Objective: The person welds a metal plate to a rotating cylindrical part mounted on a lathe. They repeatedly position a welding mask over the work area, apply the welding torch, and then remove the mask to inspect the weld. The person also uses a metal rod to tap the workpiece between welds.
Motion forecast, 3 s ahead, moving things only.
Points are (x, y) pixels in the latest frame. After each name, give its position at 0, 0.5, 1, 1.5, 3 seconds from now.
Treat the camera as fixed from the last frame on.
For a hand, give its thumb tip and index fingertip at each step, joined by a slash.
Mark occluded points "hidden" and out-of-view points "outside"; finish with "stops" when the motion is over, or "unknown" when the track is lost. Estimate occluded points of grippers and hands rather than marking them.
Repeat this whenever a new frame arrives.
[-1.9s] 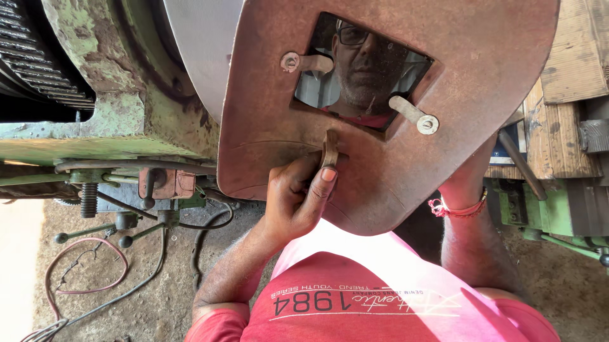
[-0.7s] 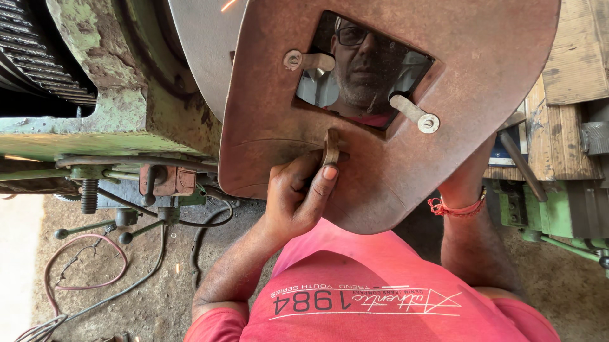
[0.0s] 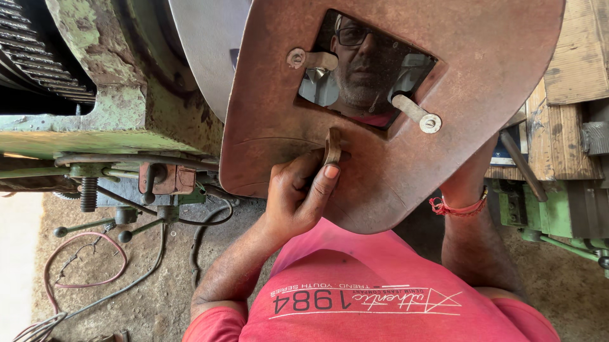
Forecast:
brown handheld welding mask: (374, 99) (365, 107) (366, 103) (335, 91) (408, 131)
welding electrode holder with rod: hidden hidden hidden (482, 95) (565, 163)
left hand: (336, 168)/(343, 160) (330, 172)/(336, 165) (330, 169)/(323, 181) (327, 160)/(311, 175) (365, 143)/(377, 119)
right hand: (436, 125)/(466, 99) (431, 130)/(459, 104) (441, 126)/(459, 100) (436, 139)/(514, 104) (527, 185)/(606, 163)

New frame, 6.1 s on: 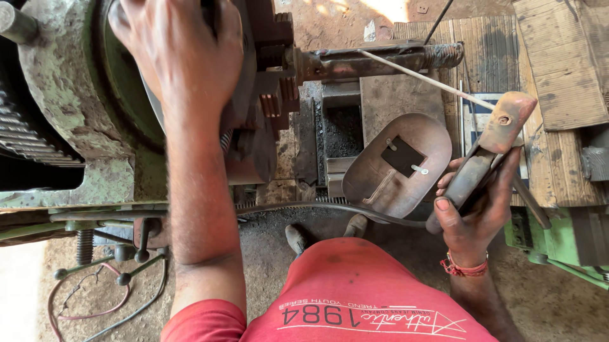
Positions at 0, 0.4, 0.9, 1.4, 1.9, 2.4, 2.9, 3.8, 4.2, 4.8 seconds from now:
brown handheld welding mask: (398, 167) (398, 167) (398, 167) (400, 168) (390, 167) (325, 163) (246, 124) (312, 151) (357, 166) (351, 167)
welding electrode holder with rod: (483, 157) (474, 143) (497, 166) (495, 184) (580, 202) hidden hidden (434, 185) hidden hidden
large grey lathe chuck: (233, 85) (220, 82) (212, 98) stops
left hand: (220, 12)/outside (227, 70)/(202, 21) (381, 185)/(386, 170) (409, 181)/(395, 166) (384, 173)/(369, 171) (352, 195)/(349, 179) (250, 200)/(252, 189) (297, 218)/(291, 230) (326, 226)/(319, 227) (324, 227)/(319, 225)
right hand: (438, 196)/(515, 152) (433, 187)/(506, 139) (445, 208)/(528, 160) (447, 229)/(531, 177) (529, 246)/outside unknown

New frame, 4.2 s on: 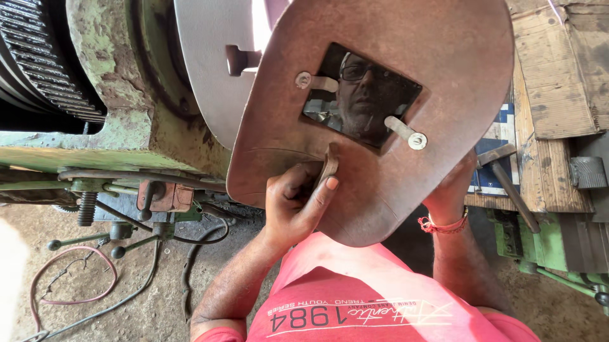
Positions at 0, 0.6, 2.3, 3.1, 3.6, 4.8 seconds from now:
brown handheld welding mask: (366, 119) (360, 119) (401, 156) stops
welding electrode holder with rod: hidden hidden hidden (538, 195) (523, 176) (467, 135)
large grey lathe chuck: (219, 62) (219, 62) (219, 62) (219, 62) (219, 62) (265, 25)
left hand: (332, 180)/(325, 183) (330, 181)/(325, 182) (400, 167)/(393, 161) (406, 162)/(394, 164) (328, 146)/(334, 138) (272, 3)/outside
right hand: (409, 153)/(427, 134) (402, 156)/(431, 133) (443, 150)/(497, 121) (509, 216)/(565, 195) (495, 198)/(553, 169) (436, 166)/(493, 134)

